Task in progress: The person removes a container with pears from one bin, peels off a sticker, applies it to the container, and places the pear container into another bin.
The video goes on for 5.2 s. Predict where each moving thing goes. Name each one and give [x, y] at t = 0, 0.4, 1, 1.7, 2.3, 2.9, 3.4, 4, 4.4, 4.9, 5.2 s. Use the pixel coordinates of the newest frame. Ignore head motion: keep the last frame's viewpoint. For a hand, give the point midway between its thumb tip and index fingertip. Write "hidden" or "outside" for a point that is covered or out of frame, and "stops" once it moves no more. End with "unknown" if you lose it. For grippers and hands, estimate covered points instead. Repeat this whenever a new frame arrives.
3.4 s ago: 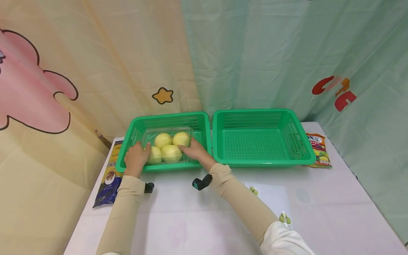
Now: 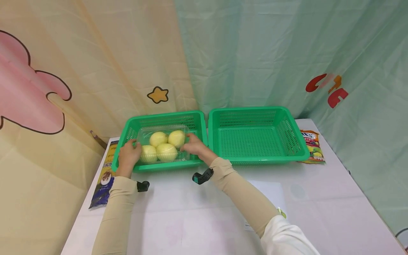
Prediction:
right hand: [182, 142] [182, 142] [184, 141] [184, 138] [184, 137] [184, 137] [185, 137] [187, 137] [187, 135] stops

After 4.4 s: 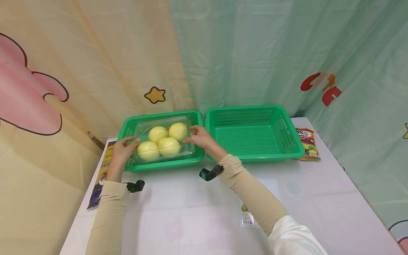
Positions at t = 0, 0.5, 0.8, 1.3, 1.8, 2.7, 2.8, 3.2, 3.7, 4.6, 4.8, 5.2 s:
left hand: [134, 137] [133, 136] [132, 134] [131, 134] [129, 132] [124, 137] [125, 137] [124, 137] [128, 136] [128, 136] [129, 137] [131, 137]
right hand: [184, 135] [184, 133] [185, 133] [185, 132] [186, 125] [191, 129] [191, 129] [192, 129] [194, 129] [195, 128] stops

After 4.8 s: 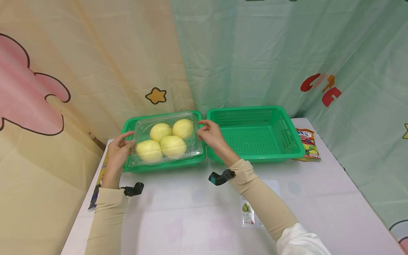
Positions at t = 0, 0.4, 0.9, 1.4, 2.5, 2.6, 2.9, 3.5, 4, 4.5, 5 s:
clear plastic container of pears: [168, 138] [169, 139] [171, 142] [173, 145] [175, 150] [176, 151] [178, 155] [181, 161] [182, 166] [185, 171] [188, 175]
left hand: [130, 137] [133, 137] [133, 139] [134, 142] [136, 148] [137, 148] [138, 150] [143, 157] [142, 160] [145, 164] [145, 168]
right hand: [197, 128] [198, 126] [201, 128] [202, 128] [206, 131] [207, 131] [209, 134] [213, 140] [214, 143] [218, 147] [220, 151]

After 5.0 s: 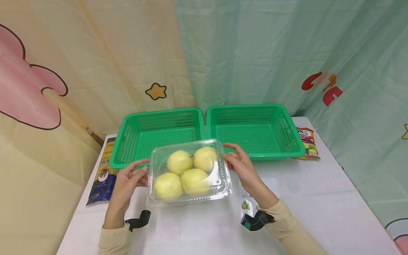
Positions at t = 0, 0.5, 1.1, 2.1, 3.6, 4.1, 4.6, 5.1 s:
clear plastic container of pears: [189, 173] [189, 178] [191, 184] [195, 191] [198, 191] [198, 191] [199, 189] [200, 186]
left hand: [146, 165] [144, 171] [147, 178] [154, 184] [161, 185] [161, 184] [162, 183] [163, 181]
right hand: [222, 150] [222, 153] [225, 160] [228, 169] [228, 171] [228, 171] [227, 167] [227, 164]

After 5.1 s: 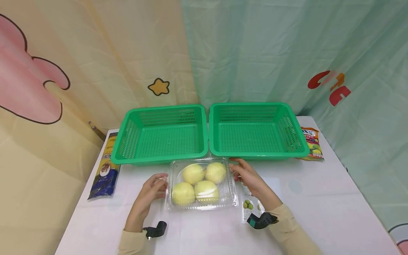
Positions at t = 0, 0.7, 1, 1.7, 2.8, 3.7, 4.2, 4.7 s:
right hand: [229, 163] [247, 165] [251, 170] [249, 174] [246, 179] [245, 183] stops

